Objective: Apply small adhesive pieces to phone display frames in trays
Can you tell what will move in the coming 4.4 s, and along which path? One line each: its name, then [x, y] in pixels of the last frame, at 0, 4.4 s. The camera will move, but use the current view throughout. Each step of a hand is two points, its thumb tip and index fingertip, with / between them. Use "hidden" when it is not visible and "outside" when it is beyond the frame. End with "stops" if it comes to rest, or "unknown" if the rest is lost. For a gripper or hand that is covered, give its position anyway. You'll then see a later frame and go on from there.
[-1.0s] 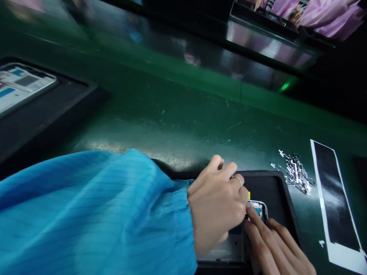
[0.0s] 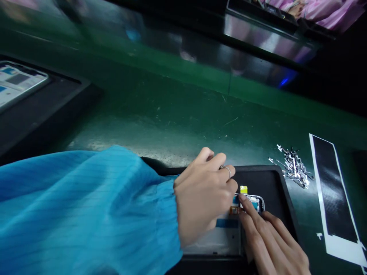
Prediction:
black tray with yellow-tabbed phone frame: [229, 223] [186, 190]
left hand: [226, 186]/[221, 201] [138, 177]/[162, 173]

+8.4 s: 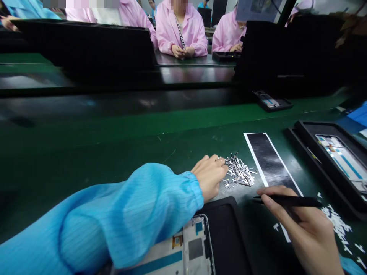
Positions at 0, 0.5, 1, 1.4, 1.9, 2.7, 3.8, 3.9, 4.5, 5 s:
black tweezers: [288, 201] [284, 206] [337, 245] outside outside [345, 235] [352, 237] [348, 235] [345, 235] [365, 250]
small black flex strip: hidden hidden [291, 220] [299, 239] [283, 225] hidden hidden hidden hidden [289, 227]
left hand: [222, 177]/[221, 182] [228, 184]/[233, 189] [325, 246]/[306, 245] [325, 242]/[308, 257] [285, 227]/[287, 248] [291, 247]/[283, 242] [291, 236]/[289, 240] [285, 231]/[290, 237] [298, 247]/[285, 242] [288, 231]/[297, 250]
right hand: [266, 201]/[261, 197] [266, 202]/[260, 199] [303, 243]/[305, 270] outside outside/[332, 266] [312, 224]/[309, 224] [321, 225]/[319, 222] [317, 226]/[314, 224] [312, 225]/[309, 225] [330, 237]/[328, 237]

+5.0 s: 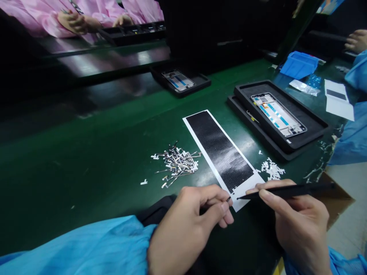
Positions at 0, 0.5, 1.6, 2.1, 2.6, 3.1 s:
black tweezers: [284, 191] [281, 196] [279, 196] [282, 197] [265, 219] [262, 271]
small black flex strip: [228, 199] [231, 205] [231, 206] [233, 206] [221, 207] [215, 261]
left hand: [227, 204]/[235, 218] [231, 207]/[238, 220] [234, 209]/[239, 223] [234, 211]/[236, 225] [209, 201]/[211, 203] [206, 256]/outside
right hand: [261, 191]/[259, 193] [255, 198]/[254, 195] [252, 199]/[252, 196] [253, 200]/[252, 198] [233, 219]/[228, 219] outside

